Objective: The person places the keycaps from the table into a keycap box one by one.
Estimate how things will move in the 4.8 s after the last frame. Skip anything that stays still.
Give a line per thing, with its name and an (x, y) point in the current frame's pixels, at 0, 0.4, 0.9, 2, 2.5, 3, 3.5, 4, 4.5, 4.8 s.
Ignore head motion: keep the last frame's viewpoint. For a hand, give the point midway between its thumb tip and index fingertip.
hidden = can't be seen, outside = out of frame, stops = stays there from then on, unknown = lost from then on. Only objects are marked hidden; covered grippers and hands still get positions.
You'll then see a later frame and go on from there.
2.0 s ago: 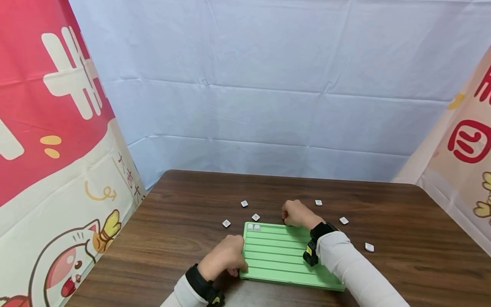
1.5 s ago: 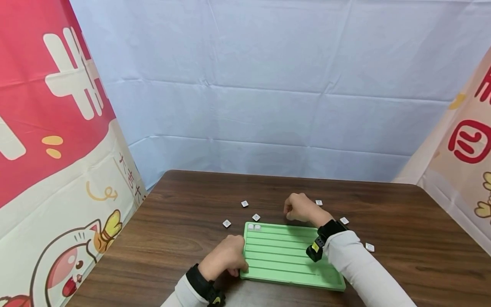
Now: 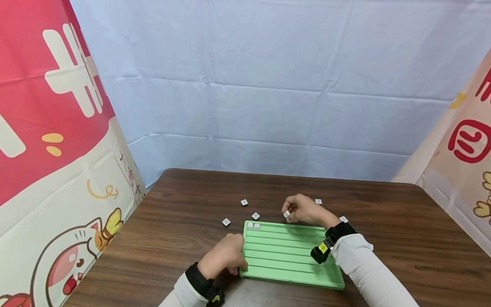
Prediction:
white keycap: (286, 214) (287, 212) (285, 213) (283, 215) (281, 213) (279, 215) (274, 220) (266, 225) stops
right hand: (292, 216) (292, 214) (290, 214) (288, 216) (287, 214) (285, 217) (281, 221) (273, 227) stops

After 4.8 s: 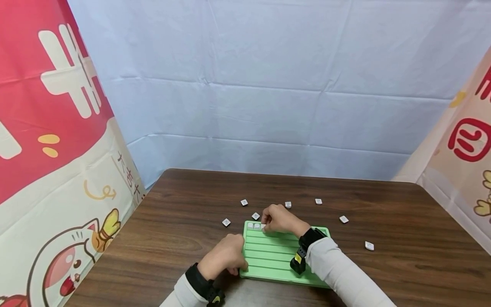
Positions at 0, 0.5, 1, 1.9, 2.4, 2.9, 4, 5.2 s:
right hand: (269, 228) (268, 227) (267, 228) (270, 221) (281, 223) (298, 226) (337, 239) (358, 245)

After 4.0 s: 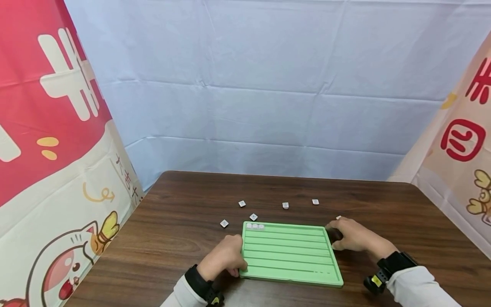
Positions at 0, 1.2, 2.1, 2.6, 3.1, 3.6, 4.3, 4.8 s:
white keycap: hidden hidden hidden hidden (363, 232) (351, 229) (343, 228) (342, 226)
right hand: (333, 239) (354, 244) (366, 247) (365, 241) (365, 234) (351, 230) (346, 228) (345, 228)

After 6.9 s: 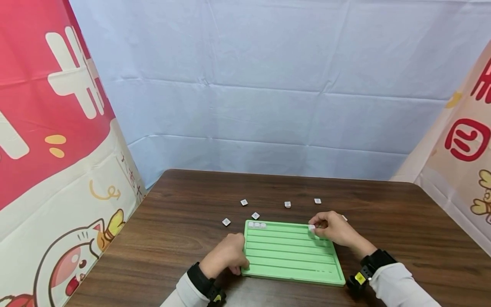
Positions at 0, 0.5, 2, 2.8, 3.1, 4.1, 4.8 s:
white keycap: (311, 228) (301, 228) (282, 226) (273, 228) stops
right hand: (316, 228) (306, 230) (288, 229) (279, 230) (279, 231) (279, 231) (283, 227)

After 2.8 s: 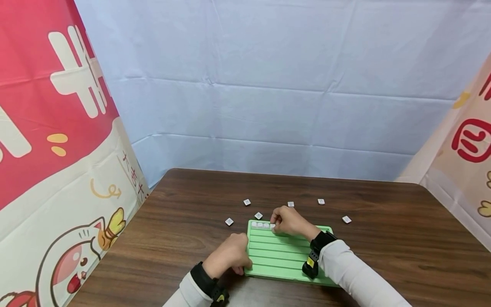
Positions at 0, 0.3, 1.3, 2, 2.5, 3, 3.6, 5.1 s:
right hand: (279, 228) (278, 228) (279, 229) (282, 225) (287, 226) (286, 214) (287, 206) (295, 211)

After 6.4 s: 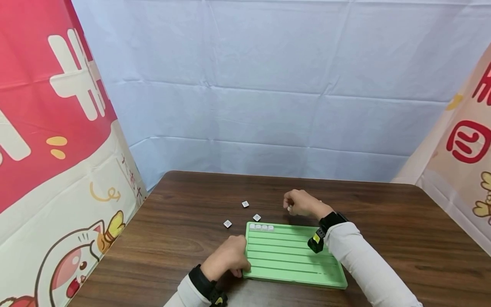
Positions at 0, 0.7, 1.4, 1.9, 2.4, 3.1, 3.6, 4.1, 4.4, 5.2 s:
white keycap: (289, 208) (286, 211) (285, 209) (286, 208) (286, 212) (284, 217) (281, 221) (277, 227) stops
right hand: (294, 210) (291, 213) (289, 210) (289, 210) (291, 215) (292, 219) (288, 223) (285, 229) stops

